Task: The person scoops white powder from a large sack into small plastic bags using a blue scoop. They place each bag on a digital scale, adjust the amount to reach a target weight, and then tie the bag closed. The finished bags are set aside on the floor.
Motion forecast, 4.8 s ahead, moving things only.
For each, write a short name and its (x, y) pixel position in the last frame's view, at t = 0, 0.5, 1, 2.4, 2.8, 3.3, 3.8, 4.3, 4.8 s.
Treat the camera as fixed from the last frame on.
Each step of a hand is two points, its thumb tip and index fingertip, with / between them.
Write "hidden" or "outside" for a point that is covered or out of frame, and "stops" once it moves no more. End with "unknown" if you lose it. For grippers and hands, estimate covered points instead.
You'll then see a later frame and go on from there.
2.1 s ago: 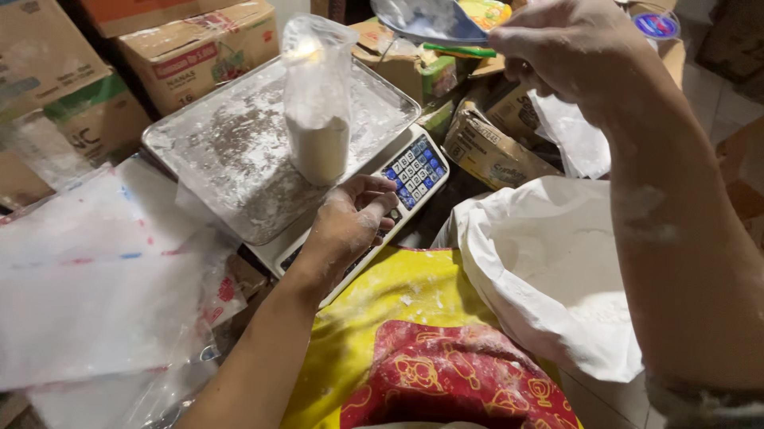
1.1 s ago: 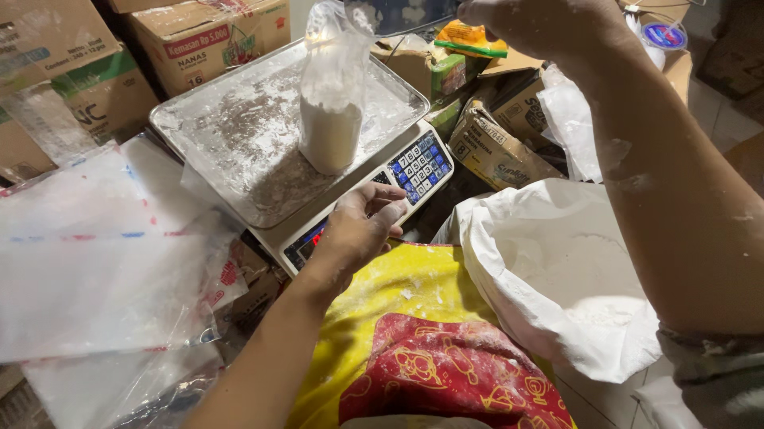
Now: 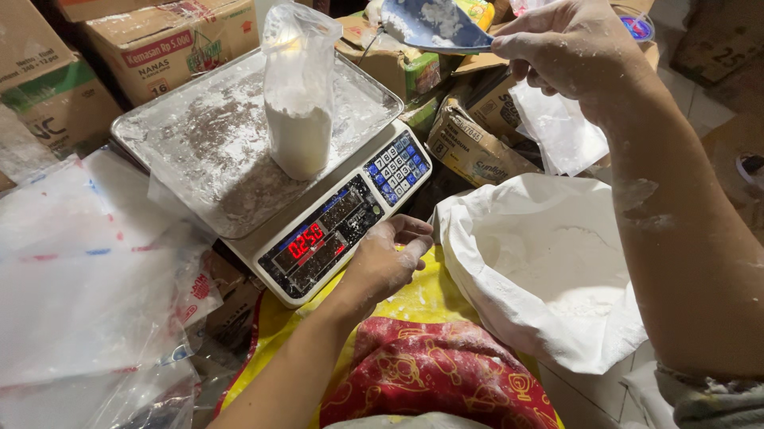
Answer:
blue plastic spoon scoop: (448, 30) (447, 34) (487, 86) (490, 254) (420, 373) (428, 365) stops
left hand: (429, 241)/(429, 234) (429, 242)/(430, 236) (441, 244)/(440, 238) (443, 236)/(446, 232) (380, 210)/(372, 195) (281, 86)/(247, 87) (288, 35)/(288, 47) outside outside
right hand: (500, 46)/(496, 43) (501, 49)/(497, 48) (536, 106)/(527, 105) (549, 267)/(533, 259) (465, 368)/(442, 362) (393, 88)/(378, 77) (324, 33)/(327, 34) (361, 13)/outside (289, 81)/(284, 59)

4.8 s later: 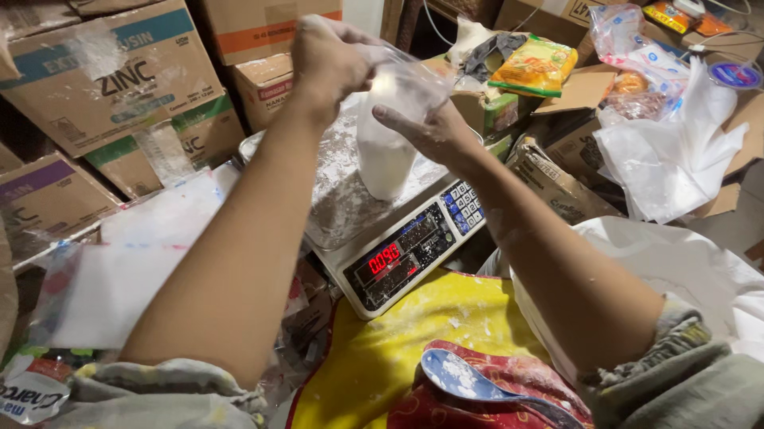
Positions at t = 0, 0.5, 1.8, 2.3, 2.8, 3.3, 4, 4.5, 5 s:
plastic bag filled with white powder: (390, 137) (403, 146) (439, 273) (425, 328) (463, 303) (497, 280) (570, 192) (466, 207) (447, 278)
left hand: (382, 50)/(378, 51) (422, 135)/(392, 86) (485, 209)/(487, 224) (544, 294)/(536, 298) (581, 378)/(596, 397) (556, 260)/(572, 273) (535, 131)/(541, 134) (468, 176)/(477, 172) (465, 240)/(478, 232)
right hand: (387, 113)/(384, 96) (397, 61)/(395, 83) (467, 224)/(501, 185) (560, 313)/(618, 281) (685, 422)/(720, 412) (655, 304)/(672, 319) (525, 160)/(512, 150) (491, 192)/(491, 190) (487, 222)/(470, 233)

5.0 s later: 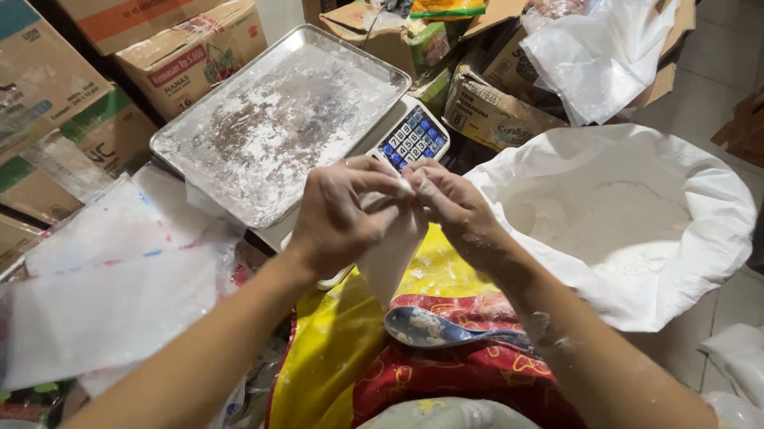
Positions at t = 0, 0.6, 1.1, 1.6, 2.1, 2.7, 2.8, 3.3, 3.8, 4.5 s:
plastic bag filled with white powder: (392, 248) (384, 281) (381, 273) (363, 278) (361, 276) (372, 281) (361, 281) (371, 282) (381, 276) (444, 264)
left hand: (395, 205)/(406, 193) (368, 242)/(372, 225) (359, 257)/(358, 233) (363, 240)/(344, 214) (347, 228)/(325, 208) (360, 252)/(359, 230) (353, 256)/(354, 224) (367, 258)/(381, 248) (379, 233)/(390, 226) (425, 167)/(442, 172)
right hand: (417, 180)/(403, 196) (375, 246)/(371, 232) (361, 243)/(363, 239) (370, 244)/(363, 232) (368, 249)/(366, 239) (373, 259)/(375, 252) (369, 250)/(372, 251) (369, 228)/(373, 243) (384, 198)/(388, 235) (461, 285)/(443, 220)

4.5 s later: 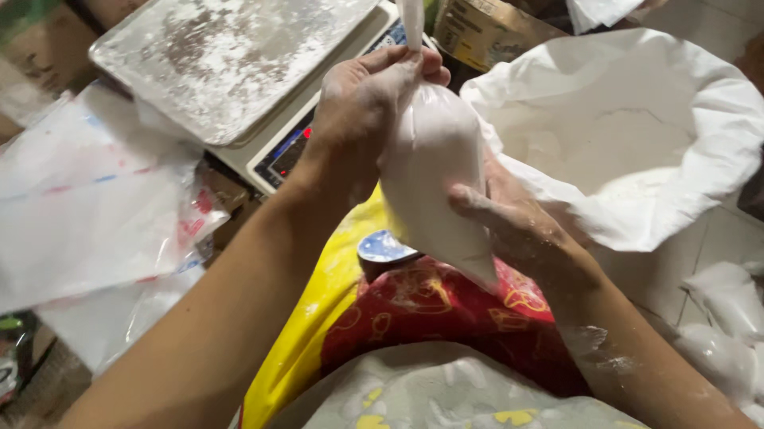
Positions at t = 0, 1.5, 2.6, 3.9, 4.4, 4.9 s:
plastic bag filled with white powder: (437, 173) outside outside hidden hidden hidden
left hand: (419, 59)/(439, 67) outside/(762, 329) (737, 317)/(739, 296) (403, 204)/(411, 191) (246, 194)/(206, 169) (207, 145)/(204, 150)
right hand: (455, 193)/(438, 131) outside outside (437, 245)/(422, 229) (308, 230)/(297, 220) (274, 192)/(271, 184)

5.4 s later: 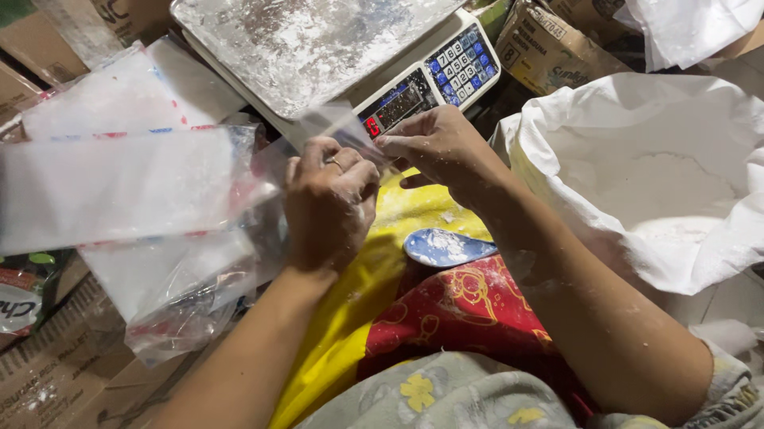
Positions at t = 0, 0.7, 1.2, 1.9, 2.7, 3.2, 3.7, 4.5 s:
second clear plastic bag: (304, 161) (407, 105) (499, 81) (469, 109) (477, 124) (516, 115) (521, 94) (535, 88)
left hand: (372, 179)/(370, 180) (351, 144)/(330, 137) (416, 166)/(437, 175) (429, 129)/(418, 138) (435, 91)/(441, 100) (489, 105)/(503, 106) (535, 112)/(551, 85) (560, 116)/(580, 94)
right hand: (372, 133)/(372, 149) (499, 54)/(452, 66) (595, 33)/(543, 16) (532, 83)/(552, 69) (525, 114)/(503, 113) (499, 142)/(503, 106) (585, 154)/(581, 146) (574, 185)/(592, 173)

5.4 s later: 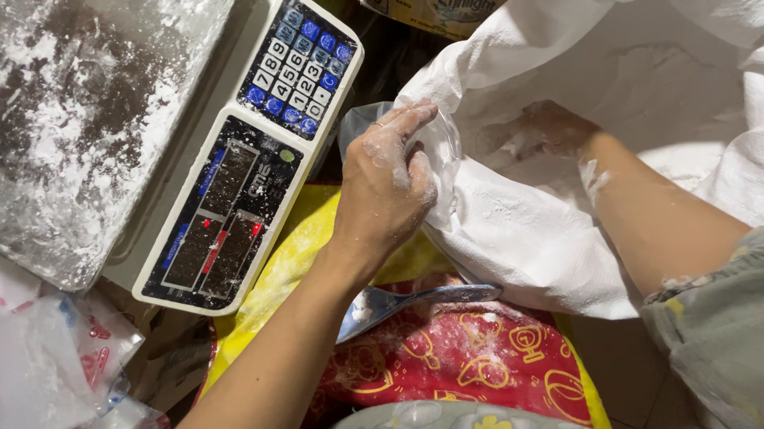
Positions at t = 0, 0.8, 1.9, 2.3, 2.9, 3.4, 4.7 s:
second clear plastic bag: (362, 125) (366, 124) (437, 190) (425, 146) (487, 130) (518, 125) (546, 125)
large translucent white scoop cup: (511, 141) (514, 137) (508, 118) (546, 82) (623, 39) (654, 40) outside
left hand: (410, 155)/(430, 108) (408, 158)/(427, 111) (402, 195)/(436, 167) (409, 122)/(423, 100) (502, 69)/(512, 72) (528, 97)/(531, 57) (562, 75)/(597, 0)
right hand: (503, 135)/(522, 104) (490, 127)/(536, 94) (561, 120)/(555, 111) (613, 83)/(603, 68) outside (567, 64)/outside (641, 10)/outside

